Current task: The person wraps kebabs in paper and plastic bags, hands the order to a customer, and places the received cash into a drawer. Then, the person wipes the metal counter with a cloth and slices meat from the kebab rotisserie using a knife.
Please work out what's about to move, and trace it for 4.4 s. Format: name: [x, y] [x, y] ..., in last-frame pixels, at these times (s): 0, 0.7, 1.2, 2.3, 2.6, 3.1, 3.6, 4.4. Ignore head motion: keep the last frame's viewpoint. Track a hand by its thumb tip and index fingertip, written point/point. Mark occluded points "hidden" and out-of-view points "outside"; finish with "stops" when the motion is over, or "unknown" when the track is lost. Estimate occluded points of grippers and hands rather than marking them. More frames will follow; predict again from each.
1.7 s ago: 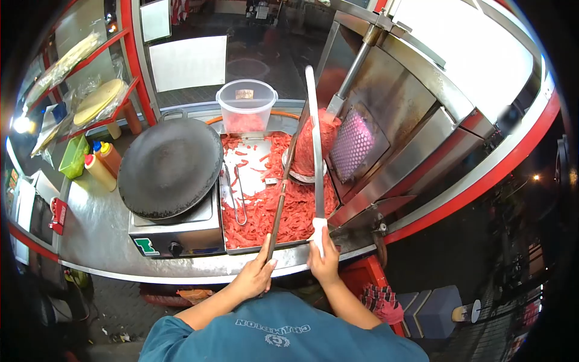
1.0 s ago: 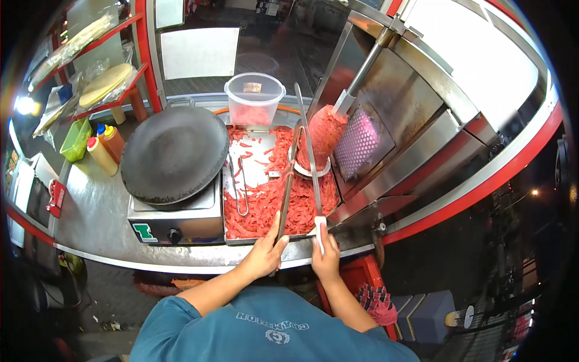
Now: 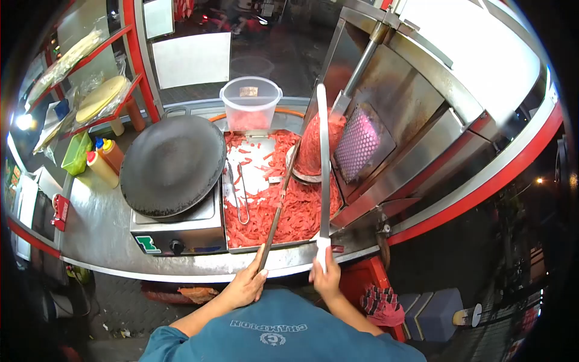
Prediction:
long knife with white handle: [325, 176] [311, 166] [299, 190] [317, 158] [315, 186] [302, 178] [326, 158] [308, 174]
left hand: [266, 272]/[262, 244] [283, 254]/[273, 226] [276, 228]/[285, 230] [283, 264]/[272, 235] [286, 255]/[274, 226] [279, 221]/[286, 219] [269, 272]/[265, 245] [281, 252]/[272, 225]
right hand: [316, 258]/[329, 239] [318, 246]/[324, 229] [303, 262]/[312, 236] [316, 244]/[325, 227] [316, 263]/[325, 246] [310, 252]/[317, 228] [314, 246]/[328, 224] [315, 252]/[321, 234]

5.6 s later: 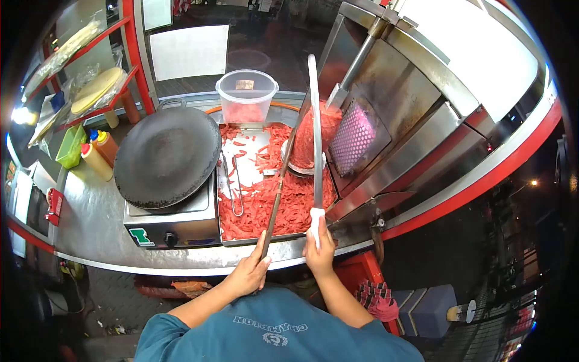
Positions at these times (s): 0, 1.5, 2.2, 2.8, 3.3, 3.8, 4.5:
long knife with white handle: [318, 149] [318, 156] [309, 197] [320, 144] [317, 169] [306, 198] [316, 166]
long metal spatula with dark handle: [279, 190] [282, 183] [280, 185] [273, 202] [280, 187] stops
left hand: [269, 260]/[261, 231] [271, 262]/[263, 233] [282, 232]/[273, 207] [262, 265]/[259, 237] [272, 260]/[264, 230] [273, 249]/[265, 221] [271, 260]/[263, 231]
right hand: [312, 240]/[323, 222] [315, 242]/[323, 226] [313, 270]/[319, 253] [310, 236]/[322, 216] [311, 248]/[321, 233] [311, 272]/[317, 257] [311, 247]/[321, 231]

